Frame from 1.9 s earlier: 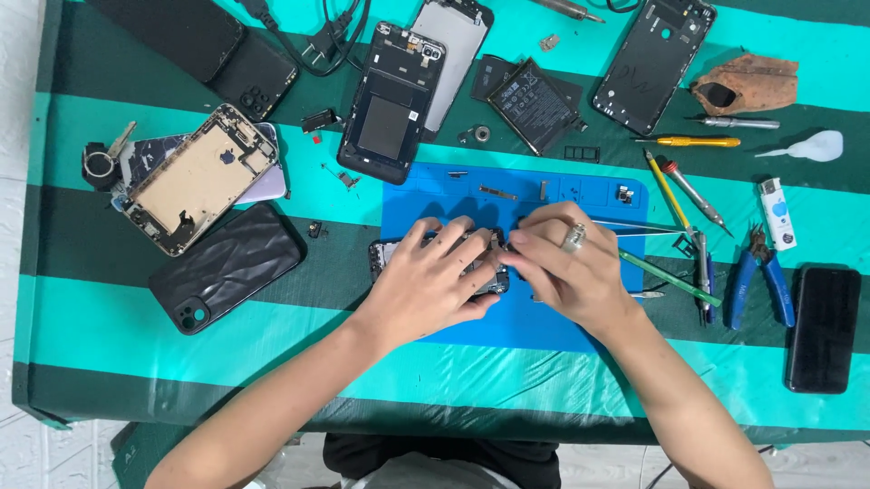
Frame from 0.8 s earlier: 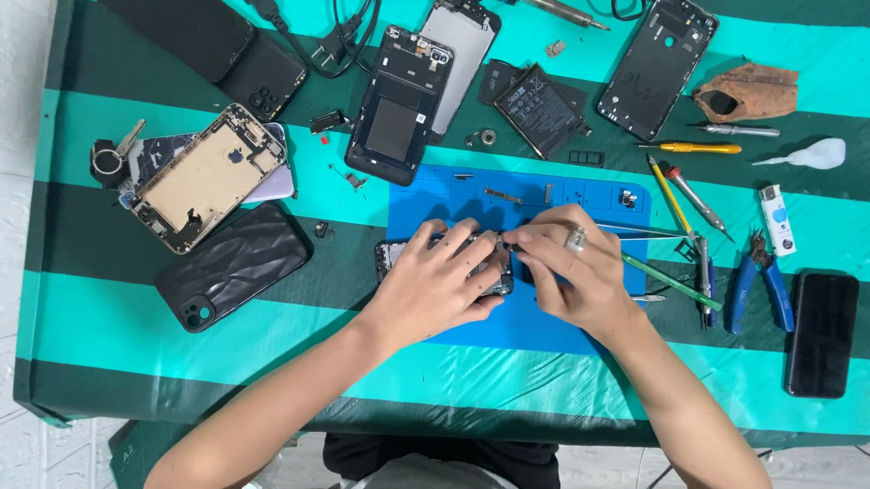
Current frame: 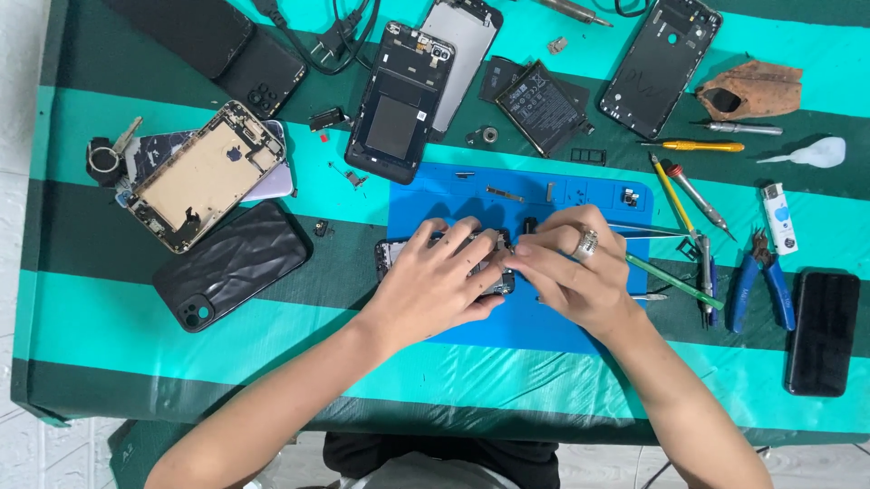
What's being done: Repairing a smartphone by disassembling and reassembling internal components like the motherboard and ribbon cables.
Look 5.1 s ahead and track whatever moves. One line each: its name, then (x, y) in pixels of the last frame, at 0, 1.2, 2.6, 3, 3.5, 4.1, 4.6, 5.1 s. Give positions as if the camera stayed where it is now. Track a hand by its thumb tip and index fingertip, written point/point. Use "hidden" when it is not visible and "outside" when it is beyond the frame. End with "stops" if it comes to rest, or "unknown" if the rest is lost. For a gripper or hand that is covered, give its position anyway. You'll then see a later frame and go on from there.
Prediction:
opened smartphone with motherboard and orange ribbon cable: (444, 266) (449, 264) (447, 266) (446, 265) (446, 268) (453, 289) stops
black precision screwdriver: hidden hidden hidden hidden (626, 224) (524, 230) (532, 224) (560, 225)
left hand: (498, 295)/(495, 262) (477, 303)/(486, 258) (477, 304)/(490, 226) (480, 304)/(490, 224) (454, 311)/(451, 236) (453, 317)/(463, 262) stops
right hand: (512, 260)/(509, 251) (515, 248)/(520, 245) (513, 251)/(510, 251) (510, 251)/(513, 251) (619, 218)/(714, 177) (532, 223)/(517, 224) (541, 217)/(526, 223) (570, 229)/(557, 219)

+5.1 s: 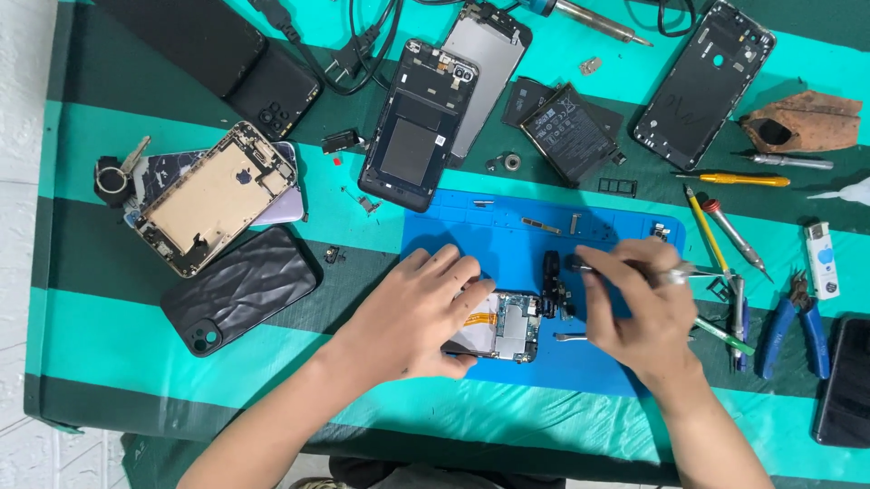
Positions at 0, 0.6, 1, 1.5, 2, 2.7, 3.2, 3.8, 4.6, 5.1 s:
black precision screwdriver: (585, 265) (614, 295) (618, 299) (617, 300) (653, 296) (779, 240) (769, 252) (656, 248) stops
left hand: (467, 351)/(480, 294) (501, 269)/(498, 211) (495, 272)/(508, 215) (493, 272)/(504, 207) (502, 276)/(503, 199) (496, 292)/(486, 280) (448, 233)/(448, 218) (402, 212)/(431, 178) (437, 206)/(426, 204) (432, 187)/(425, 199)
right hand: (595, 268)/(581, 258) (597, 301)/(619, 295) (606, 293)/(612, 296) (608, 294)/(610, 295) (656, 310)/(675, 297) (803, 223)/(803, 218) (749, 218)/(740, 246) (659, 245)/(634, 213) (657, 242)/(631, 221) (655, 243)/(630, 222)

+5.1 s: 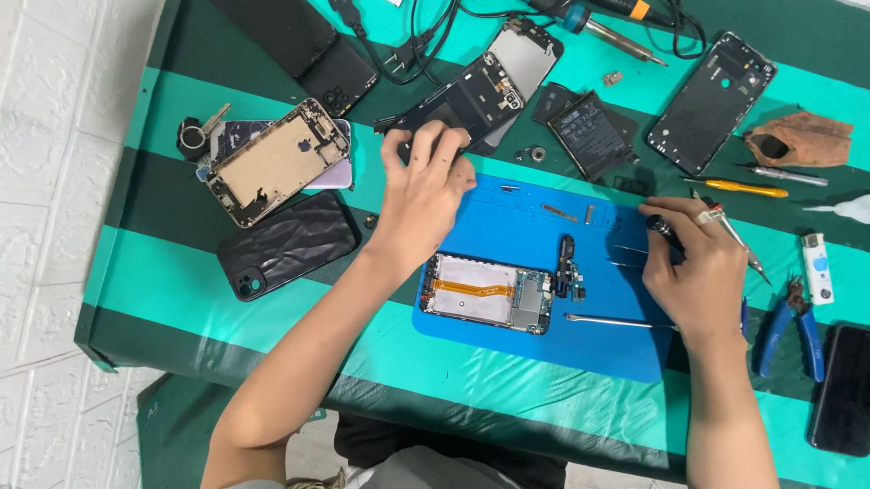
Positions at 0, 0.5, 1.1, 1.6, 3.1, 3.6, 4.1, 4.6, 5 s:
black precision screwdriver: (666, 234) (674, 236) (638, 305) (613, 292) (630, 306) (650, 313) (646, 310) (641, 309) (632, 322)
left hand: (464, 169)/(458, 178) (467, 174)/(466, 181) (521, 285)/(517, 254) (534, 292)/(534, 261) (547, 293)/(538, 265) (556, 314)/(559, 288) (559, 311)/(555, 274) (558, 305)/(562, 279) (554, 298)/(561, 277)
right hand: (662, 233)/(640, 214) (670, 228)/(649, 214) (656, 324)/(650, 303) (629, 297)/(643, 279) (630, 316)/(705, 315) (681, 328)/(733, 296) (675, 323)/(730, 296) (663, 312)/(722, 289) (589, 318)/(711, 303)

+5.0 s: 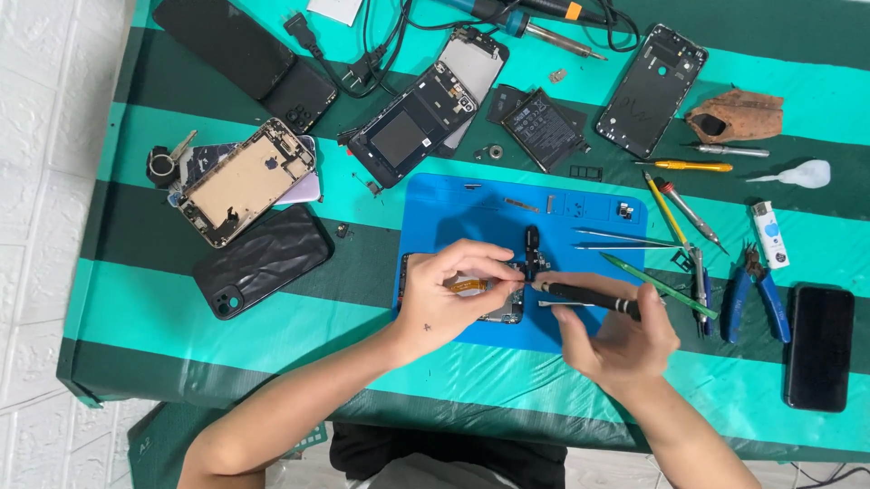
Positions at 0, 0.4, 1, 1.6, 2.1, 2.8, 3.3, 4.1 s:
opened smartphone with motherboard and orange ribbon cable: (462, 288) (462, 288) (462, 286) (460, 286) (462, 285) (435, 276) (484, 269) (478, 279)
black precision screwdriver: (585, 296) (600, 267) (570, 291) (561, 295) hidden hidden hidden hidden
left hand: (514, 283)/(516, 262) (505, 285)/(522, 236) (504, 317)/(504, 287) (504, 317)/(502, 290) (507, 314)/(506, 291) (473, 301)/(487, 268) (526, 312)/(534, 283) (524, 315)/(519, 283)
right hand: (549, 299)/(647, 268) (567, 276)/(661, 223) (554, 301)/(622, 258) (545, 299)/(595, 264) (531, 301)/(522, 278) (519, 301)/(493, 266) (555, 316)/(532, 282) (546, 305)/(549, 287)

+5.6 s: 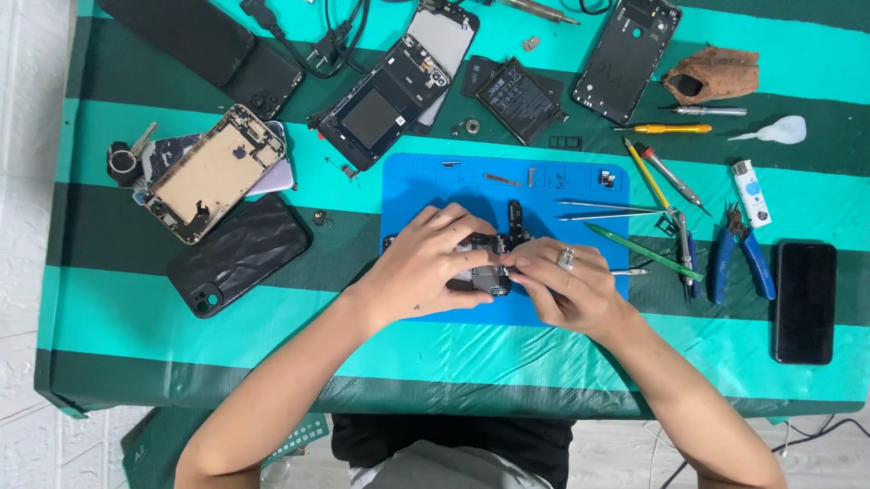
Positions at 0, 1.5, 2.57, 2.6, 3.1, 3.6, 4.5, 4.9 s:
opened smartphone with motherboard and orange ribbon cable: (447, 265) (467, 259) (477, 268) (478, 268) (441, 273) (440, 256) stops
black precision screwdriver: hidden (547, 234) (566, 232) (566, 232) (623, 215) (609, 207) (526, 211) (526, 209)
left hand: (493, 295)/(492, 263) (505, 279)/(469, 208) (503, 264)/(478, 202) (504, 264)/(478, 203) (458, 246)/(458, 210) (466, 283)/(469, 212) (439, 212)/(435, 183) (441, 214)/(440, 191)
right hand: (512, 271)/(508, 263) (520, 254)/(516, 243) (534, 247)/(529, 234) (535, 247)/(529, 234) (631, 213)/(586, 202) (595, 210)/(612, 199) (517, 216)/(516, 209) (517, 215)/(513, 207)

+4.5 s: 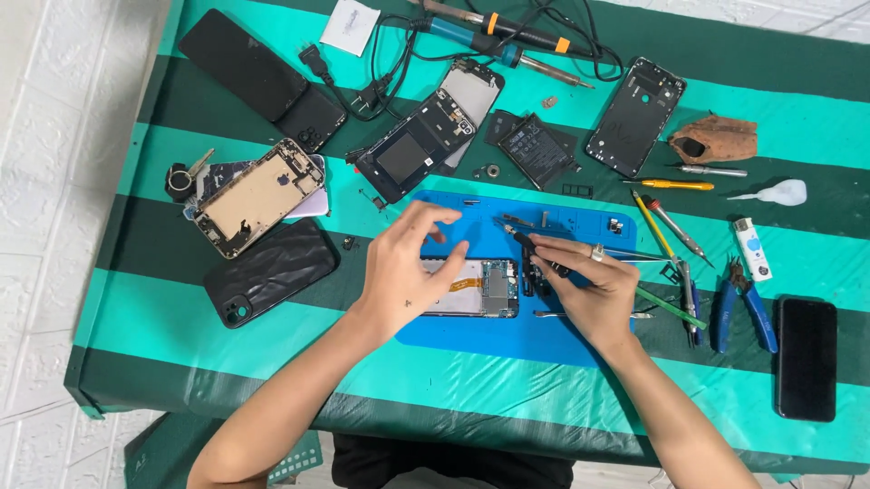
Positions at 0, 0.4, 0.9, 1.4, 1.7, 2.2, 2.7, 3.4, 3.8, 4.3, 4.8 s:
black precision screwdriver: (540, 251) (540, 250) (550, 263) (543, 272) (546, 276) (559, 279) stops
left hand: (460, 246)/(459, 220) (462, 248)/(462, 228) (474, 255)/(488, 234) (479, 257)/(493, 246) (480, 264)/(487, 237) (486, 273)/(488, 242) (481, 276)/(482, 246) (484, 277)/(480, 242) (482, 274)/(480, 243) (487, 277)/(482, 241) (490, 278)/(488, 254)
right hand: (531, 256)/(531, 249) (531, 255)/(529, 247) (546, 274)/(552, 259) (540, 283)/(548, 267) (540, 285)/(549, 270) (565, 286)/(573, 276) (559, 300)/(572, 290) (560, 300)/(568, 288) (561, 300)/(571, 289) (561, 300)/(572, 290) (556, 296)/(566, 283)

